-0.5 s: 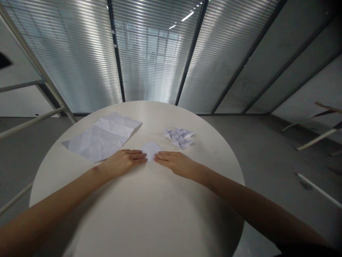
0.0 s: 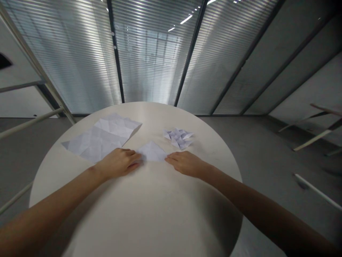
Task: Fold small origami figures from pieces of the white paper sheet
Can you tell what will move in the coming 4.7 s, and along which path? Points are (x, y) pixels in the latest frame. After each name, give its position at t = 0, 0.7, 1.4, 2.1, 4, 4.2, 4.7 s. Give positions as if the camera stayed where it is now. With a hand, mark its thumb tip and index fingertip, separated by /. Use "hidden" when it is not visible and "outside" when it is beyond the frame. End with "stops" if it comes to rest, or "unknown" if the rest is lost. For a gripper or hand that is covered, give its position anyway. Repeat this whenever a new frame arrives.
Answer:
white paper origami boat: (152, 152) (149, 136) (150, 147) (148, 151) (152, 165) stops
right hand: (173, 164)/(166, 161) (156, 146)/(158, 141) (150, 153)/(152, 143) (160, 144)/(158, 142) (163, 163)/(163, 162) (162, 159)/(166, 161) (161, 159)/(153, 155)

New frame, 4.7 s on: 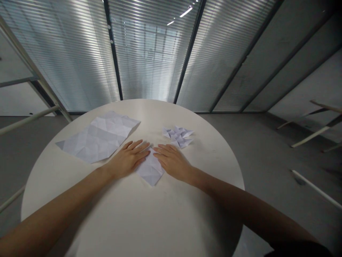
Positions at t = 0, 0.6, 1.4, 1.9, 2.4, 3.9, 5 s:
white paper origami boat: (151, 167) (150, 167) (149, 149) (150, 158) (150, 157) (149, 146) (151, 146)
left hand: (144, 159)/(152, 152) (141, 164)/(147, 152) (134, 152)/(137, 152) (138, 157)/(142, 157) (137, 155)/(139, 151) (146, 144)/(145, 153) (158, 161)/(149, 142)
right hand: (161, 160)/(152, 155) (163, 161)/(161, 157) (162, 150)/(159, 155) (161, 155)/(159, 154) (163, 153)/(158, 149) (152, 143)/(154, 149) (149, 148)/(151, 143)

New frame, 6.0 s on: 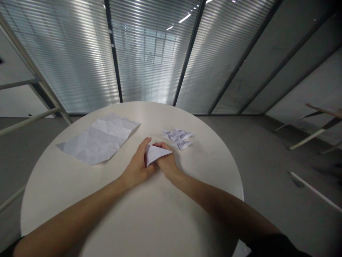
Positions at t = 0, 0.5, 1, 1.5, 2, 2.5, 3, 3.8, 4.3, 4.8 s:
white paper origami boat: (155, 153) (148, 159) (149, 162) (149, 160) (150, 161) (149, 151) (150, 158) (149, 163) stops
right hand: (153, 151)/(153, 148) (155, 156)/(151, 151) (157, 163)/(153, 162) (154, 158)/(155, 153) (157, 157)/(154, 151) (157, 151)/(157, 152) (157, 158)/(154, 154) (159, 167)/(154, 165) (154, 163)/(152, 162) (152, 165)/(151, 162)

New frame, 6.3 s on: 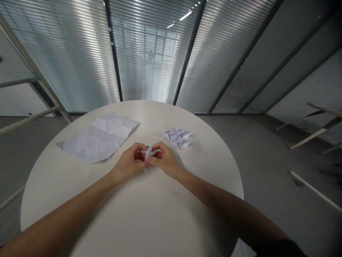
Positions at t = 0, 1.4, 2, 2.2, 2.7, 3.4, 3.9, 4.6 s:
white paper origami boat: (149, 153) (147, 161) (147, 161) (148, 160) (146, 155) (149, 153) (147, 157) (147, 161)
left hand: (152, 163)/(147, 152) (143, 164)/(144, 164) (144, 157)/(144, 154) (146, 158)/(144, 155) (147, 157)/(146, 153) (146, 156)/(147, 154) (143, 165)/(146, 166) (143, 159)/(142, 160)
right hand: (147, 160)/(152, 151) (151, 165)/(152, 165) (151, 158)/(154, 159) (152, 160)/(153, 159) (150, 157)/(151, 154) (151, 155)/(151, 152) (152, 163)/(150, 165) (150, 158)/(150, 159)

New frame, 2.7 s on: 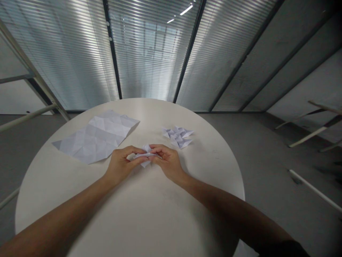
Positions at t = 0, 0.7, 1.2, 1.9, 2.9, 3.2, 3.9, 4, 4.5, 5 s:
white paper origami boat: (145, 156) (148, 153) (146, 158) (146, 161) (147, 158) (147, 158) (147, 164) (147, 162) (151, 146) (178, 131)
left hand: (146, 158)/(145, 154) (145, 157)/(146, 155) (142, 166)/(145, 167) (142, 160)/(141, 161) (141, 159)/(141, 161) (143, 159)/(145, 157) (144, 161)/(147, 161) (142, 158)/(145, 158) (130, 143)/(130, 146) (131, 144)/(131, 142)
right hand: (149, 158)/(150, 154) (150, 156)/(150, 153) (151, 163)/(150, 166) (150, 158)/(149, 159) (148, 161)/(149, 159) (149, 162)/(151, 161) (150, 159)/(149, 162) (153, 157)/(152, 160) (173, 144)/(173, 146) (191, 132)/(190, 135)

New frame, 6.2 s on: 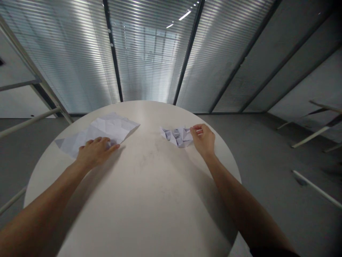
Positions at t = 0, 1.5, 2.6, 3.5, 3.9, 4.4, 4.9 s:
large creased white paper sheet: (98, 136) (128, 164) (135, 148) (141, 155) (141, 160) (137, 153) (140, 149)
left hand: (119, 146)/(110, 141) (119, 171)/(127, 156) (115, 154)/(110, 140) (130, 165)/(133, 144) (131, 189)/(140, 163) (126, 170)/(135, 164) (128, 154)/(123, 138)
right hand: (192, 128)/(194, 128) (158, 178)/(144, 162) (158, 155)/(163, 133) (154, 181)/(150, 152) (156, 185)/(155, 166) (153, 189)/(148, 165) (156, 153)/(157, 139)

